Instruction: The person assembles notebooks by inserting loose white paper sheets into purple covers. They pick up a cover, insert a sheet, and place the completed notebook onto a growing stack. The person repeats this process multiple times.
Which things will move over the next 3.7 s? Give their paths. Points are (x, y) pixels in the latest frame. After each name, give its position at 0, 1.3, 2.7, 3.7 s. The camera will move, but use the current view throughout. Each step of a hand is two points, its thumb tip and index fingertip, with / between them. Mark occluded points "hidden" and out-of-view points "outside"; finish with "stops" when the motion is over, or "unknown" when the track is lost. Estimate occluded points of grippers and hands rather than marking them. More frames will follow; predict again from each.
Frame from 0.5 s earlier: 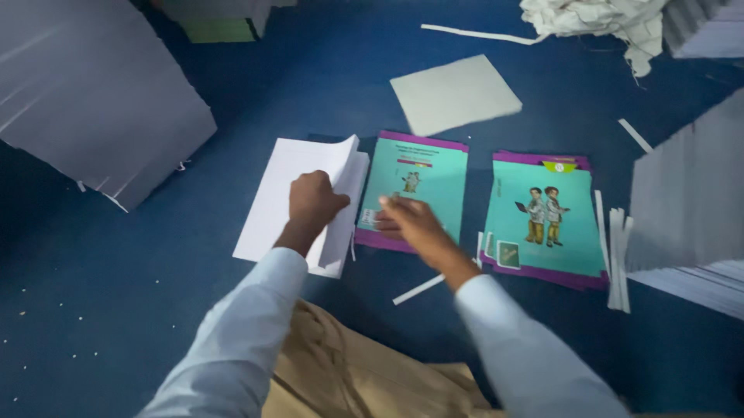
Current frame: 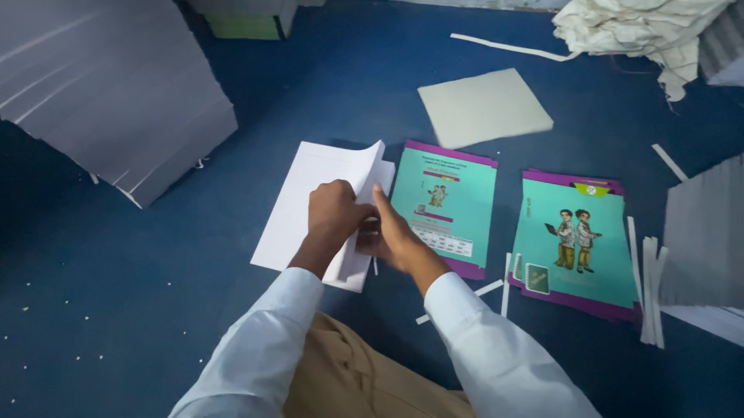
bunch of white lined sheets: (322, 209) (362, 190) (486, 223) (482, 243)
teal and purple front cover with two cartoon students: (574, 242) (574, 242) (574, 242) (558, 203)
left hand: (377, 208)/(351, 209) (318, 167)/(291, 158) (452, 223)/(438, 202) (450, 239)/(447, 224)
right hand: (380, 186)/(356, 213) (404, 209)/(408, 188) (550, 305)/(549, 254) (578, 246)/(575, 233)

